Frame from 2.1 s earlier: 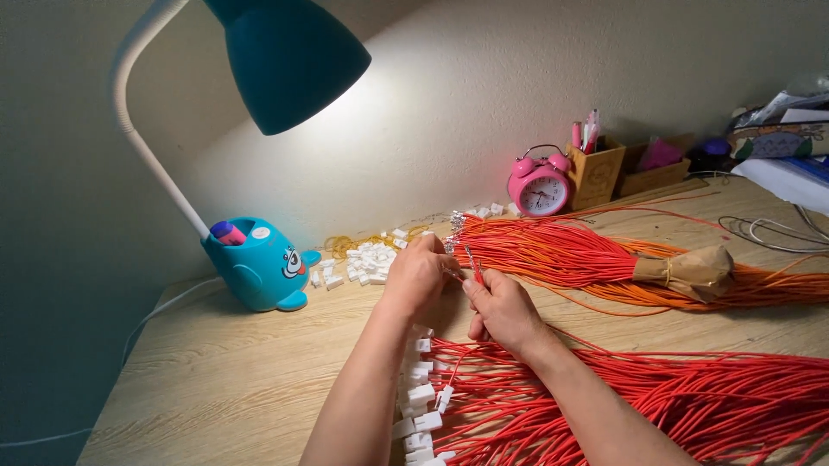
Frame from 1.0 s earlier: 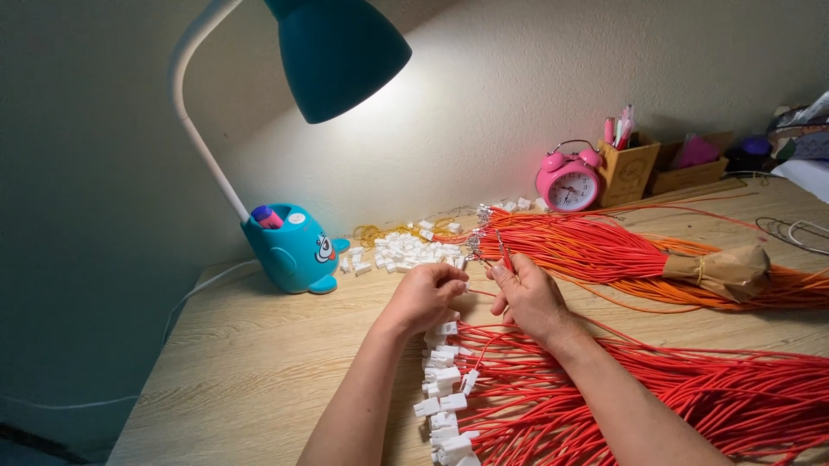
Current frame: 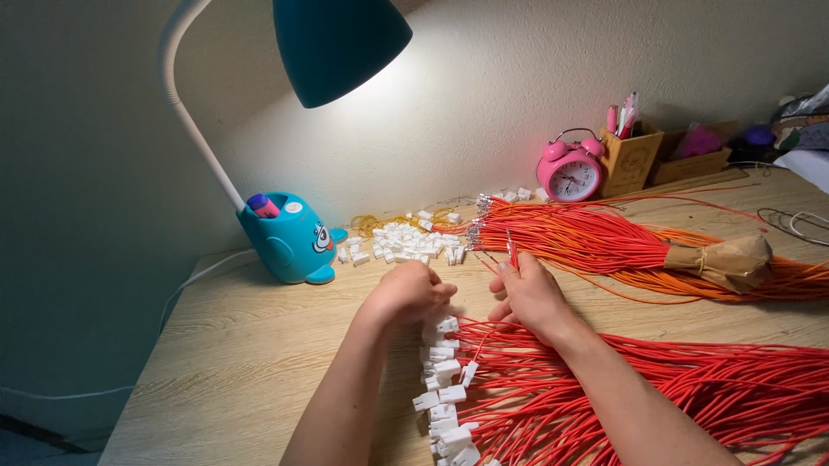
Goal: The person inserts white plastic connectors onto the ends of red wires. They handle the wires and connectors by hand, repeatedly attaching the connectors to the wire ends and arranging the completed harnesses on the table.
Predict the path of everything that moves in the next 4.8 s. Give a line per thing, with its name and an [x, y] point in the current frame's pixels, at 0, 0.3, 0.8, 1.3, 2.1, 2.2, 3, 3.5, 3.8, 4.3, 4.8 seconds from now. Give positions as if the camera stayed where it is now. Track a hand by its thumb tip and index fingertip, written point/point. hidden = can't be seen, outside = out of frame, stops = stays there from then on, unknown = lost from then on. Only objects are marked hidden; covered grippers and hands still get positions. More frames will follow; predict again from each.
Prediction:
white plastic connector: hidden hidden hidden hidden hidden hidden [431, 260] [444, 270] [444, 269] [445, 270] [453, 274]
left hand: [449, 292]/[448, 301] [461, 257]/[463, 246] [481, 257]/[486, 265] [474, 248]/[469, 252] [464, 254]/[457, 248] [460, 258]/[457, 249] [433, 268]/[430, 254] [443, 274]/[441, 257] [442, 277]/[442, 255] [442, 276]/[443, 255] [451, 280]/[452, 255]
right hand: [504, 260]/[498, 276] [506, 261]/[502, 275] [511, 253]/[513, 261] [500, 261]/[499, 269] [496, 265]/[496, 268] [496, 265]/[496, 267] [476, 283]/[481, 286] [477, 276]/[483, 273] [475, 275]/[486, 281] [475, 277]/[494, 286] [475, 282]/[494, 290]

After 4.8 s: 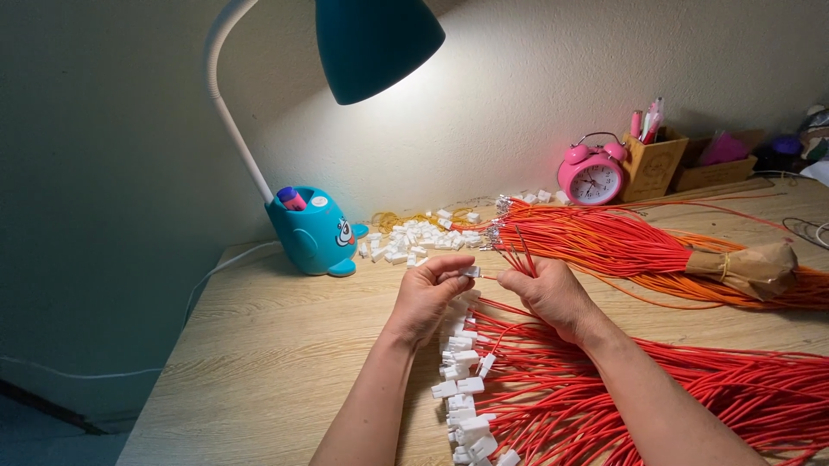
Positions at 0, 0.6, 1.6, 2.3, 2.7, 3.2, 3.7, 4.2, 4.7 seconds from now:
left hand: [470, 277]/[471, 253] [475, 281]/[475, 255] [485, 281]/[483, 261] [484, 283]/[482, 262] [485, 285]/[483, 264] stops
right hand: [494, 280]/[513, 288] [492, 278]/[504, 283] [495, 280]/[504, 283] [496, 281]/[502, 284] [496, 279]/[504, 286] [496, 283]/[504, 287] [496, 284]/[504, 289] [493, 283]/[497, 288] [494, 284]/[495, 286]

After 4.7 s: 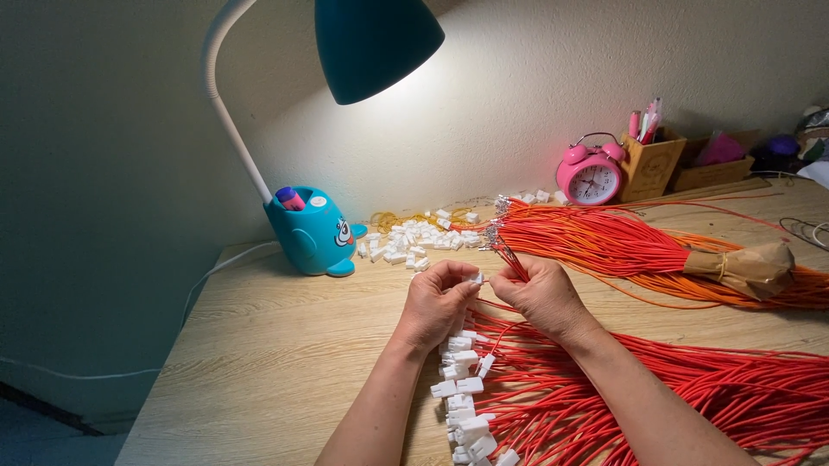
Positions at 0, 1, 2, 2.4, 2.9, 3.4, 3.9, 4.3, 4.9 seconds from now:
small bunch of red wires: [518, 271] [514, 275] [494, 279] [502, 274] [509, 262] [509, 263] [506, 265] [512, 268] [522, 270]
white plastic connector: [477, 278] [479, 281] [467, 293] [467, 293] [467, 293] [467, 293] [467, 293] [467, 293] hidden
white plastic connector: hidden hidden hidden hidden [424, 264] [427, 269] [453, 263] [460, 267] [465, 271]
left hand: [480, 287]/[479, 269] [485, 291]/[484, 274] [481, 268]/[482, 264] [474, 273]/[478, 271] [416, 264]/[424, 258] [429, 284]/[429, 273] [458, 271]/[454, 251] [461, 270]/[456, 256] [464, 273]/[461, 253]
right hand: [493, 284]/[494, 286] [489, 275]/[492, 281] [483, 286]/[497, 309] [488, 280]/[498, 296] [499, 270]/[502, 283] [499, 269]/[504, 285] [495, 269]/[506, 293] [491, 273]/[507, 292] [498, 281]/[506, 285]

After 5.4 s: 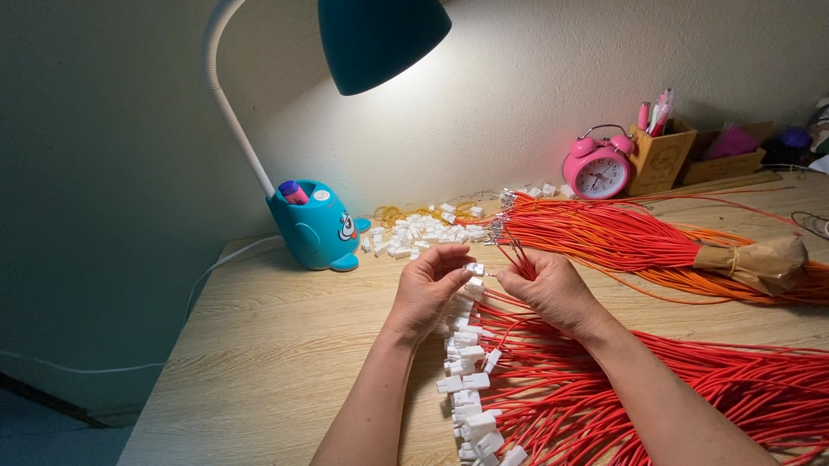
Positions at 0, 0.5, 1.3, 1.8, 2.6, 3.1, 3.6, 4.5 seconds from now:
small bunch of red wires: [525, 268] [524, 269] [502, 267] [505, 264] [519, 272] [516, 272] [533, 261] [532, 263]
left hand: [474, 272]/[468, 247] [480, 274]/[472, 247] [476, 273]/[475, 244] [475, 264]/[475, 261] [481, 268]/[477, 267] [474, 269]/[463, 252] [429, 240]/[431, 230] [448, 255]/[451, 249]
right hand: [500, 281]/[507, 284] [499, 278]/[506, 282] [492, 277]/[504, 298] [494, 273]/[496, 280] [490, 276]/[491, 274] [490, 277]/[496, 289] [503, 266]/[505, 267] [500, 272]/[503, 271]

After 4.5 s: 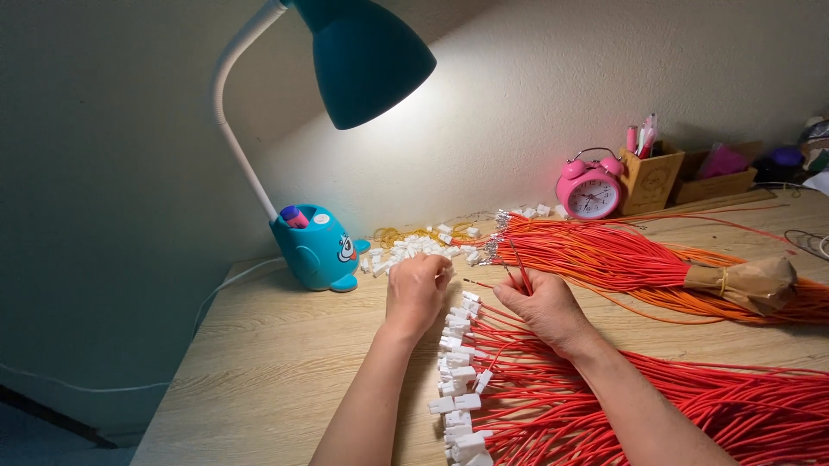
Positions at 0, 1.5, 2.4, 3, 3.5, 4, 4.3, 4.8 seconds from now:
small bunch of red wires: [525, 283] [519, 285] [517, 284] [511, 287] [496, 284] [489, 294] [498, 292] [506, 285]
white plastic connector: [447, 271] [464, 293] [468, 292] [474, 296] [466, 298] stops
left hand: [445, 275]/[447, 269] [462, 294]/[470, 277] [469, 296]/[466, 269] [476, 300]/[470, 274] [464, 312]/[475, 301] [474, 293]/[476, 291] [469, 293]/[472, 293] [407, 271]/[411, 263]
right hand: [493, 292]/[496, 291] [491, 303]/[492, 300] [491, 305]/[492, 302] [486, 300]/[486, 298] [488, 292]/[486, 302] [481, 307]/[479, 307] [491, 306]/[492, 305] [499, 295]/[501, 305]

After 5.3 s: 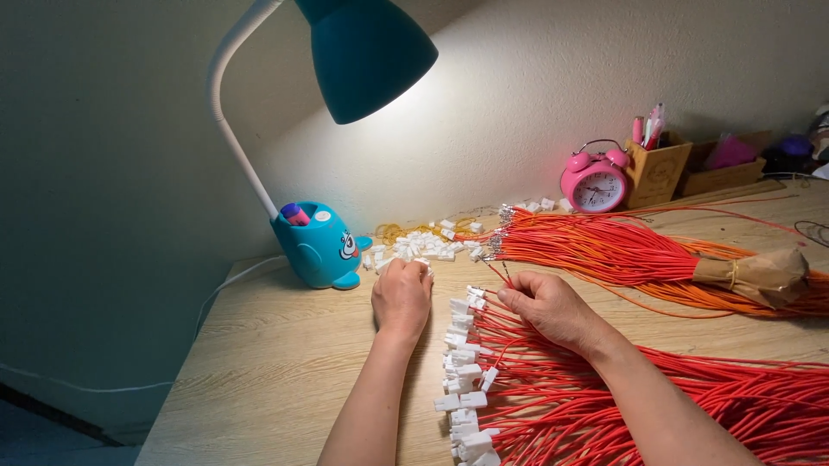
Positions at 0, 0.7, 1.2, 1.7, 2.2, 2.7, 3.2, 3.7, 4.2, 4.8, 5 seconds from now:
white plastic connector: [426, 265] [454, 264] [467, 273] [471, 274] [474, 277] [482, 282] [478, 294] [479, 301] [479, 301] [479, 301] hidden
left hand: [428, 278]/[424, 273] [456, 264]/[455, 248] [464, 269]/[457, 264] [469, 272]/[460, 263] [465, 268]/[463, 261] [477, 276]/[474, 268] [483, 301]/[485, 282] [484, 274]/[483, 256] [494, 289]/[492, 265] [488, 285]/[483, 268] [490, 287]/[483, 265]
right hand: [500, 294]/[505, 304] [502, 290]/[506, 301] [503, 286]/[506, 294] [505, 286]/[506, 290] [500, 287]/[504, 286] [500, 289]/[501, 289] [497, 289]/[496, 296] [490, 296]/[485, 302] [486, 296]/[480, 291] [499, 297]/[500, 293] [499, 292]/[500, 294]

